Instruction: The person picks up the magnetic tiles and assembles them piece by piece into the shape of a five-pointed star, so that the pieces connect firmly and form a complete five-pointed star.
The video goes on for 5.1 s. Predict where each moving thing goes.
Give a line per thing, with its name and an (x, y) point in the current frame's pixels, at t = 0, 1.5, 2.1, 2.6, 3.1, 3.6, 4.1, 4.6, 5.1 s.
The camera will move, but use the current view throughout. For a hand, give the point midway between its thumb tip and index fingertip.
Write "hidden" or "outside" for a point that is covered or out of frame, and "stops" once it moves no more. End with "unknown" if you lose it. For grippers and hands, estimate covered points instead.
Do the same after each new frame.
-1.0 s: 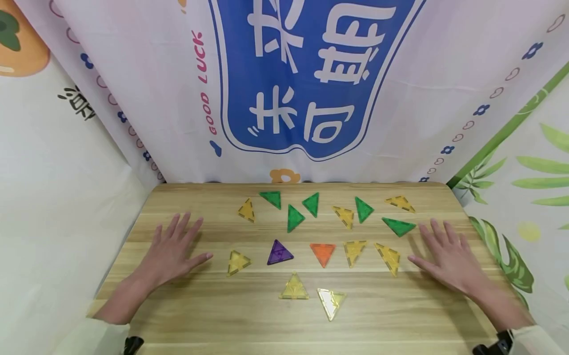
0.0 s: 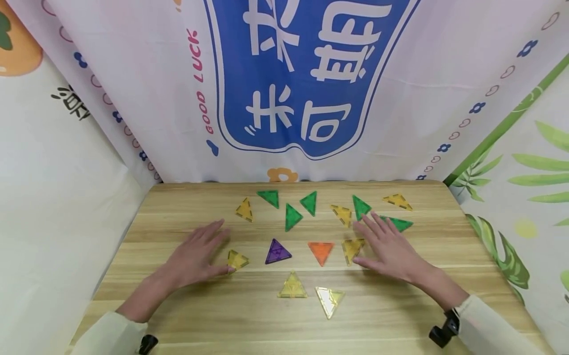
yellow equilateral triangle tile: (236, 260) (238, 260) (245, 259) (249, 258) (249, 258) (250, 259) (251, 260) stops
purple triangle tile: (277, 252) (277, 253) (273, 254) (265, 255) stops
yellow equilateral triangle tile: (293, 288) (293, 288) (293, 288) (293, 288) (293, 288) (292, 286) (292, 285) (285, 270) (281, 259)
left hand: (225, 248) (234, 260) (242, 256) (245, 256) (251, 257) stops
right hand: (346, 240) (269, 250) (265, 251) (258, 252) (273, 268) (286, 285) (286, 283) (279, 268) (274, 257)

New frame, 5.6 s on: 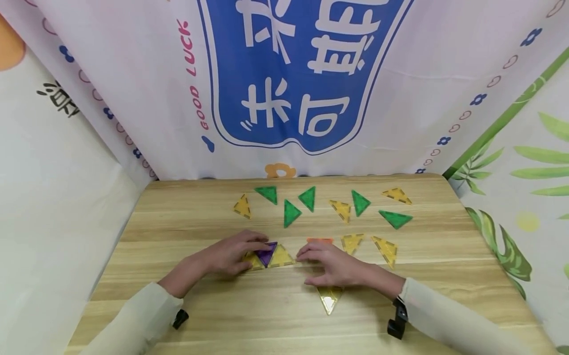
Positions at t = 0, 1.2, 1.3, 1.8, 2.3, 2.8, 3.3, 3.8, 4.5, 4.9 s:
yellow equilateral triangle tile: (254, 262) (252, 270) (252, 270) (251, 273) (255, 274) (258, 276) (260, 275) (261, 275) (267, 275) (269, 274)
yellow equilateral triangle tile: (281, 257) (276, 251) (275, 250) (270, 247) (267, 245) (267, 246) (268, 245) (271, 244) stops
yellow equilateral triangle tile: (329, 298) (325, 295) (322, 291) (306, 271) (296, 256) (285, 250) (282, 247) stops
orange triangle tile: (321, 242) (321, 242) (321, 242) (321, 242) (321, 242) (321, 242) (322, 245) (322, 249) (323, 253) (313, 263)
right hand: (293, 271) (312, 295) (309, 290) (295, 268) (283, 254) (274, 248) (276, 245) (302, 251) (306, 253) (295, 264)

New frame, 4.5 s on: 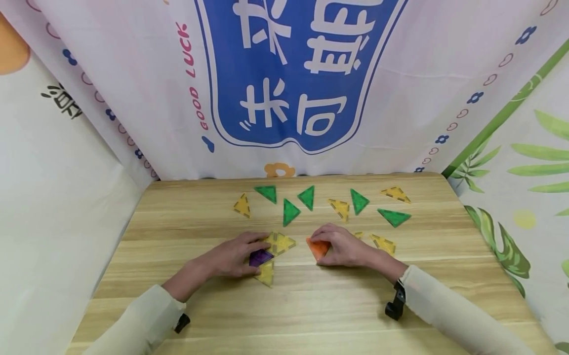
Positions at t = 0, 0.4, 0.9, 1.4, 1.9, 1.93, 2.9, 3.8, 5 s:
yellow equilateral triangle tile: (266, 273) (269, 272) (269, 272) (269, 272) (262, 271) (260, 271) (211, 272) (174, 272) (163, 275)
purple triangle tile: (260, 257) (262, 257) (262, 258) (262, 258) (254, 257) (253, 257) (206, 257) (170, 258) (163, 256)
yellow equilateral triangle tile: (272, 242) (273, 242) (272, 241) (271, 241) (266, 240) (265, 240) (219, 241) (182, 242) (176, 243)
yellow equilateral triangle tile: (284, 244) (284, 243) (284, 242) (282, 242) (275, 243) (274, 242) (229, 243) (192, 244) (190, 243)
orange triangle tile: (318, 248) (308, 259) (291, 268) (285, 269) (277, 269) (275, 269) (227, 270) (190, 271) (183, 272)
left hand: (258, 258) (260, 258) (260, 257) (260, 257) (253, 257) (252, 257) (206, 256) (170, 257) (173, 246)
right hand: (305, 252) (294, 263) (277, 272) (277, 264) (275, 256) (274, 257) (230, 257) (195, 256) (194, 251)

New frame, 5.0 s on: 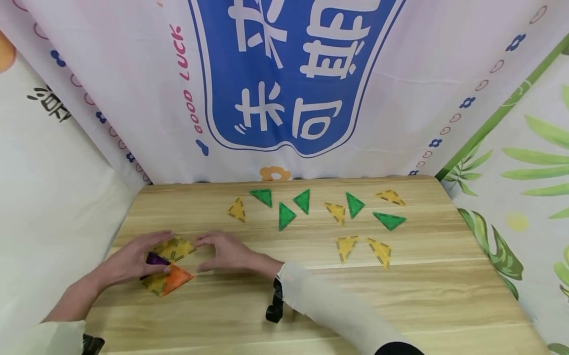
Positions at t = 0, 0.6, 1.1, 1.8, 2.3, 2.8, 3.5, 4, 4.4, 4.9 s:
yellow right triangle tile: (237, 210) (237, 210) (237, 210) (238, 211) (239, 211) (238, 217) (230, 238) (231, 245) stops
green right triangle tile: (285, 216) (285, 216) (286, 216) (285, 216) (285, 217) (283, 220) (260, 236) (252, 242) (249, 244) (247, 244)
left hand: (166, 252) (203, 230) (227, 219) (236, 213) (236, 212) (236, 218) (227, 239) (228, 246) stops
right hand: (188, 257) (237, 231) (275, 219) (274, 220) (274, 221) (272, 224) (250, 240) (241, 247) stops

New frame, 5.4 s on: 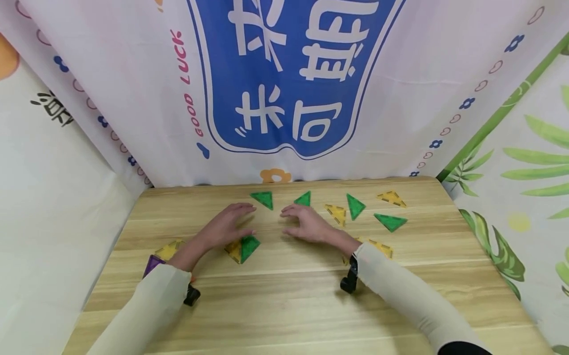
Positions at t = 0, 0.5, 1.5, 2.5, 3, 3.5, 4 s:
green right triangle tile: (264, 198) (266, 199) (261, 210) (265, 214) stops
green right triangle tile: (304, 200) (303, 204) (303, 210) (304, 219) (300, 218) (284, 216) (281, 216)
left hand: (248, 220) (257, 208) (252, 215) (256, 219) stops
right hand: (274, 223) (295, 204) (293, 210) (301, 222) (294, 224) (277, 222) (272, 221)

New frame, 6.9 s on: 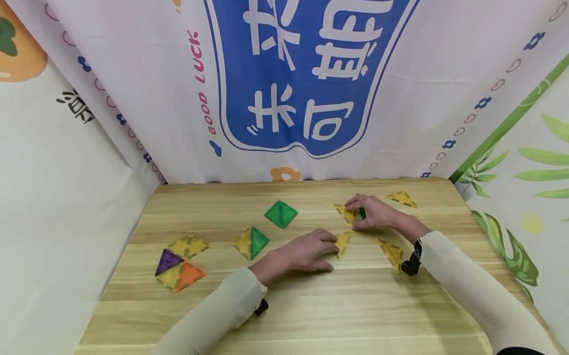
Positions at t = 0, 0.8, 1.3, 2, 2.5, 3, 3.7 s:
yellow right triangle tile: (347, 213) (348, 218) (348, 219) (335, 218) (328, 215) stops
yellow right triangle tile: (342, 243) (331, 241) (326, 236) (313, 217) stops
left hand: (328, 259) (325, 248) (321, 240) (308, 220) (309, 220) (309, 219) (347, 244)
right hand: (340, 218) (340, 221) (341, 223) (328, 222) (320, 220) (322, 216) (364, 215)

